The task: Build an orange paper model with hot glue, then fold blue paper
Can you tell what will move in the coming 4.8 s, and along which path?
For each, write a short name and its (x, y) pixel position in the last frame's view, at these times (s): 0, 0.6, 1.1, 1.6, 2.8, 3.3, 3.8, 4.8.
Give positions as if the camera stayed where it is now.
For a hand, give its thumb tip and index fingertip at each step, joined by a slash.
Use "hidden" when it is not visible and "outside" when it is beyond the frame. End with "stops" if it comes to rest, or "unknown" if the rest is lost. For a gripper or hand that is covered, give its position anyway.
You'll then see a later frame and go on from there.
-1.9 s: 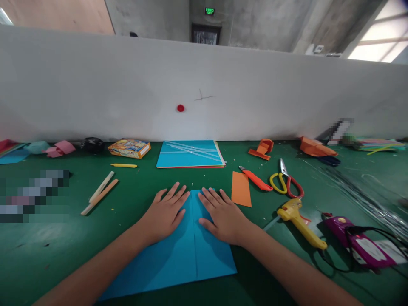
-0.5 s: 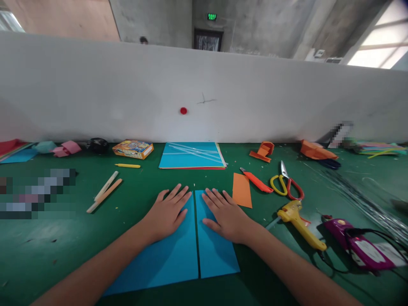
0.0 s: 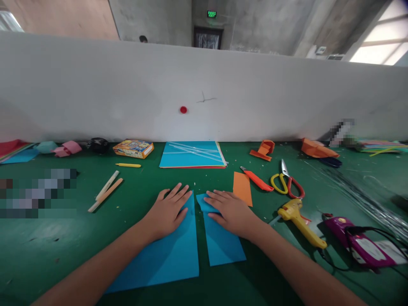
large blue paper sheet: (169, 251) (168, 251) (168, 251) (164, 251) (181, 240) (183, 210) (180, 211) (193, 205)
narrow blue paper strip: (219, 228) (242, 184) (235, 189) stops
left hand: (186, 208)/(192, 194) (186, 208)/(192, 193) (186, 207)/(193, 193) (165, 273)/(183, 213) (189, 264)/(198, 214) (180, 244)/(200, 220) (182, 227)/(190, 222) (163, 198)/(164, 191)
right hand: (207, 214)/(203, 198) (232, 191)/(232, 178) (230, 197)/(222, 188) (230, 196)/(223, 190) (213, 219)/(205, 210) (217, 209)/(211, 199) (216, 211)/(209, 202) (224, 202)/(214, 196)

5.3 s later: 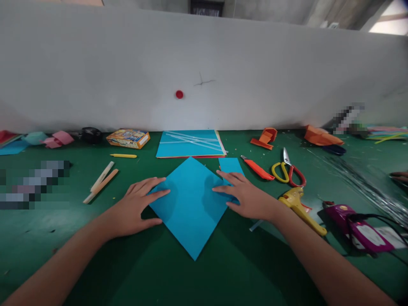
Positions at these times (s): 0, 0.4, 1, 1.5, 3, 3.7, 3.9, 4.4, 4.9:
large blue paper sheet: (191, 201) (193, 199) (192, 191) (194, 198) (194, 201) stops
left hand: (161, 217)/(170, 192) (163, 207)/(171, 203) (159, 198)/(160, 199) (172, 210)/(180, 195) (174, 221)/(192, 211) (173, 220)/(191, 208) (169, 220)/(191, 206) (181, 227)/(194, 209) (185, 235)/(196, 210)
right hand: (227, 203)/(212, 190) (221, 229)/(205, 194) (218, 199)/(226, 207) (217, 196)/(212, 181) (191, 217)/(191, 191) (191, 212)/(189, 189) stops

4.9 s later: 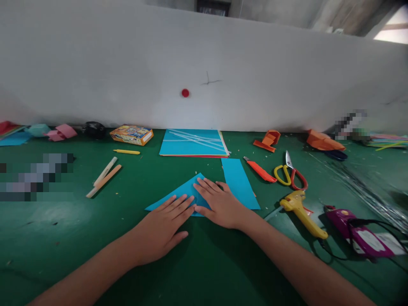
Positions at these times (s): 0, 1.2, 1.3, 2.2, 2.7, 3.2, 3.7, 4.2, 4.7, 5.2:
left hand: (188, 232)/(199, 208) (152, 241)/(164, 215) (151, 233)/(163, 214) (146, 219)/(152, 205) (160, 250)/(179, 228) (185, 257)/(202, 234) (191, 257)/(206, 229) (174, 250)/(184, 214) (148, 237)/(154, 206) (125, 223)/(141, 208)

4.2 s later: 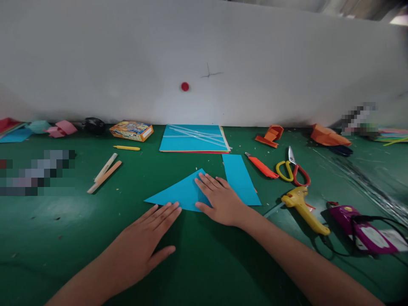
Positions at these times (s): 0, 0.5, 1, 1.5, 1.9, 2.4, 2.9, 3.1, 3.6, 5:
left hand: (174, 245)/(183, 210) (148, 232)/(153, 202) (125, 219)/(141, 204) (154, 221)/(169, 207) (160, 220)/(174, 206) (155, 221)/(173, 207) (156, 219)/(173, 208) (156, 218)/(174, 208) (153, 218)/(173, 207) (146, 227)/(171, 207)
right hand: (195, 204)/(195, 180) (195, 204)/(195, 181) (195, 204)/(195, 180) (194, 204)/(194, 180) (195, 204)/(195, 180) (195, 204)/(195, 181) (178, 233)/(176, 207) (190, 217)/(186, 210) (239, 222)/(229, 218) (208, 222)/(198, 209)

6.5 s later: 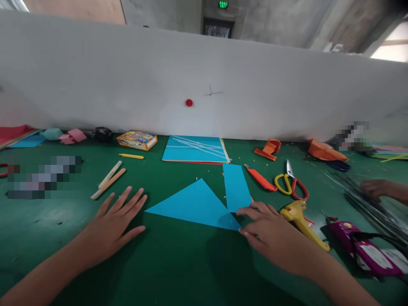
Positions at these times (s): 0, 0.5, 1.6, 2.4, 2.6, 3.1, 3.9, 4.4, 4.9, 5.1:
large blue paper sheet: (198, 208) (201, 206) (201, 202) (202, 212) (206, 225) (204, 238) (198, 209) (200, 209) (205, 211) (204, 211)
left hand: (144, 224)/(149, 198) (153, 211)/(159, 208) (159, 219)/(176, 218) (163, 233)/(170, 223) (172, 260)/(179, 234) (173, 256)/(190, 230) (166, 234)/(180, 221) (165, 217)/(162, 187) (175, 239)/(196, 227) (179, 241)/(195, 222)
right hand: (245, 231)/(245, 244) (234, 230)/(220, 212) (234, 217)/(218, 215) (231, 219)/(216, 207) (230, 219)/(215, 205) (226, 224)/(214, 204) (229, 232)/(218, 225) (222, 208)/(239, 220) (224, 207)/(226, 206) (226, 208)/(224, 193)

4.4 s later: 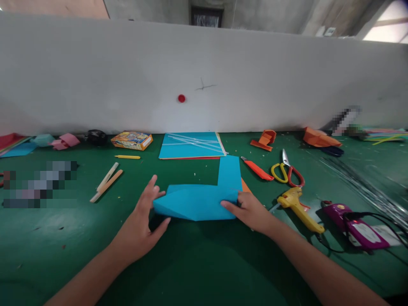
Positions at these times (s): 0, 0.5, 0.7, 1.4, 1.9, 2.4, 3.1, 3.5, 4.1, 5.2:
left hand: (165, 213)/(159, 184) (176, 234)/(196, 220) (180, 236)/(195, 216) (181, 237)/(195, 218) (187, 226)/(192, 213) (189, 225)/(196, 210) (190, 233)/(198, 208) (191, 236)/(199, 206) (191, 243)/(199, 207) (195, 242)/(198, 206)
right hand: (220, 201)/(237, 210) (222, 200)/(224, 198) (224, 200)/(221, 187) (212, 229)/(203, 208) (214, 231)/(203, 208) unknown

